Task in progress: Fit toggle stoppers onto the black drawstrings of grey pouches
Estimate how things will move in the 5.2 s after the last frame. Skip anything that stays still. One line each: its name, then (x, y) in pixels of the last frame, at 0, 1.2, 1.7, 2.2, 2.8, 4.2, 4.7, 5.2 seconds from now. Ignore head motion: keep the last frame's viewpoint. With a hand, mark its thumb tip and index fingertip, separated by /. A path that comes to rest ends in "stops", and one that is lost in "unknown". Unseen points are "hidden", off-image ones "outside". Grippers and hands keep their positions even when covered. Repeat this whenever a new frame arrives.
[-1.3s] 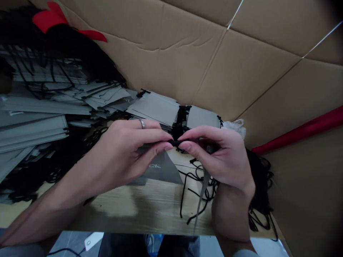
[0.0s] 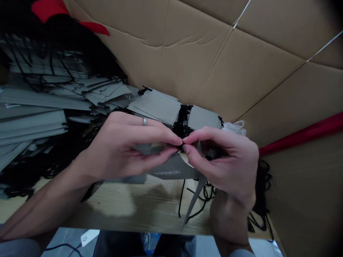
grey INTEX drawstring pouch: (163, 168) (147, 173) (167, 166) (145, 179) (148, 155) (136, 178) (140, 178) (133, 186)
second grey INTEX drawstring pouch: (197, 194) (194, 194) (183, 186) (189, 197) (185, 192) (201, 194) (197, 187) (190, 192)
left hand: (176, 146)/(182, 148) (171, 149)/(170, 152) unknown
right hand: (188, 146)/(184, 147) (182, 151)/(180, 148) (185, 144)/(177, 148) (184, 151)/(181, 149) (186, 148)/(183, 148) (183, 153)/(186, 134) (183, 144)/(185, 146) (169, 160)/(172, 153)

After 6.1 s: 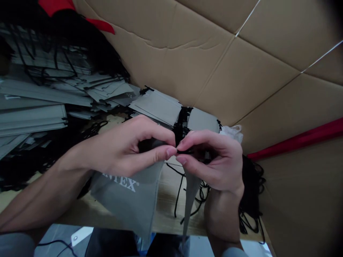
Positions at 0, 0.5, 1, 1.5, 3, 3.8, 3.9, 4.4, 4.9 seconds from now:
grey INTEX drawstring pouch: (129, 191) (120, 200) (136, 185) (124, 190) (135, 183) stops
second grey INTEX drawstring pouch: (191, 191) (191, 194) (200, 188) (195, 185) (179, 207) stops
left hand: (175, 155)/(162, 166) (176, 158)/(158, 172) (172, 147)/(162, 161) (172, 149)/(152, 162) (182, 148)/(176, 153) stops
right hand: (174, 158)/(178, 151) (175, 160)/(178, 155) (180, 149)/(181, 147) (182, 144)/(187, 151) (201, 122)/(194, 131) stops

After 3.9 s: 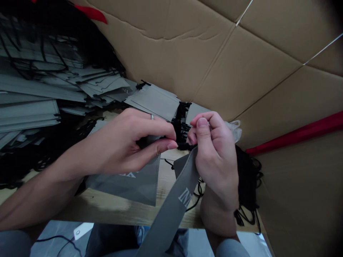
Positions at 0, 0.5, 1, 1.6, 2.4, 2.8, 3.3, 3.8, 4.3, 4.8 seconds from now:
grey INTEX drawstring pouch: (129, 180) (129, 181) (130, 181) (132, 188) (143, 175) (138, 178) (132, 201) (126, 195) stops
second grey INTEX drawstring pouch: (174, 202) (174, 203) (175, 203) (194, 202) (176, 192) (181, 195) (189, 201) (186, 189) (179, 213) (177, 213)
right hand: (200, 115)/(192, 126) (200, 115)/(193, 127) (199, 115)/(192, 128) (172, 151)/(175, 148) (174, 145)/(171, 142) (168, 149)/(174, 147) (173, 156)/(180, 148) (203, 117)/(196, 125) (190, 122)/(183, 126) (191, 123)/(183, 127)

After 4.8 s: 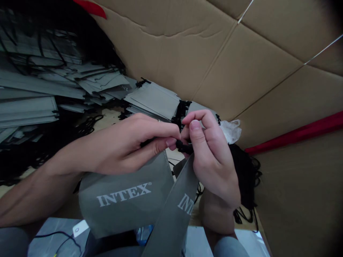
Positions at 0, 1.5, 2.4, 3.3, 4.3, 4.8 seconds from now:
grey INTEX drawstring pouch: (126, 193) (128, 185) (128, 185) (131, 181) (144, 160) (157, 123)
second grey INTEX drawstring pouch: (176, 211) (169, 212) (168, 209) (192, 205) (188, 174) (180, 177)
left hand: (173, 142)/(176, 153) (166, 140)/(167, 152) (162, 143)/(162, 156) (167, 136)/(161, 151) (165, 123)/(170, 118) (149, 92)/(144, 88)
right hand: (190, 121)/(182, 125) (193, 121)/(185, 125) (195, 119)/(186, 125) (171, 151)/(176, 133) (190, 124)/(194, 121) (180, 138)/(170, 140)

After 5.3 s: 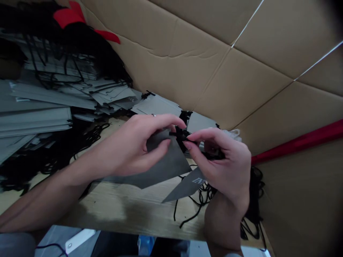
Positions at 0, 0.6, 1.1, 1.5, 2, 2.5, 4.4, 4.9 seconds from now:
grey INTEX drawstring pouch: (158, 163) (167, 167) (169, 163) (167, 166) (164, 171) (167, 169) (162, 172) (157, 180)
second grey INTEX drawstring pouch: (188, 186) (188, 187) (186, 181) (186, 193) (187, 194) (184, 194) (178, 187) (185, 207)
left hand: (173, 141)/(186, 134) (182, 143)/(185, 144) (182, 141)/(189, 146) (182, 145)/(185, 149) (180, 147)/(183, 152) (174, 151)/(177, 155) (175, 150)/(163, 157) (174, 151)/(174, 154)
right hand: (189, 144)/(190, 142) (189, 142)/(188, 141) (189, 142)/(187, 141) (190, 147)/(187, 147) (190, 148)/(187, 148) (188, 152)/(183, 153) (185, 147)/(180, 149) (186, 153)/(185, 154)

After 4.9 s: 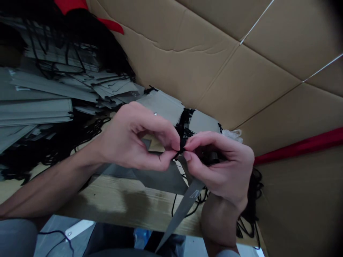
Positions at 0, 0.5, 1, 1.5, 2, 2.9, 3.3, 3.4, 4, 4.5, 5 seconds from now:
grey INTEX drawstring pouch: (158, 177) (163, 160) (147, 186) (162, 161) (156, 170) (145, 174) (149, 175) (154, 168) (135, 186) (148, 174) (154, 166)
second grey INTEX drawstring pouch: (185, 205) (181, 188) (189, 177) (187, 193) (186, 200) (193, 201) (181, 195) (181, 198) (200, 196) (202, 208) (205, 209)
left hand: (176, 149)/(177, 151) (177, 150)/(178, 154) (187, 156)/(186, 147) (175, 141)/(178, 152) (170, 143)/(173, 156) (176, 143)/(177, 151) (171, 142)/(172, 154) (170, 143)/(168, 159) (184, 148)/(183, 152) (177, 143)/(187, 153) (172, 147)/(193, 152)
right hand: (187, 152)/(187, 152) (190, 149)/(187, 151) (196, 146)/(197, 151) (183, 155)/(187, 146) (183, 155)/(189, 145) (187, 152)/(193, 140) (177, 154)/(182, 152) (177, 156)/(185, 155) (209, 134)/(205, 140) (197, 133)/(189, 137) (226, 133)/(185, 141)

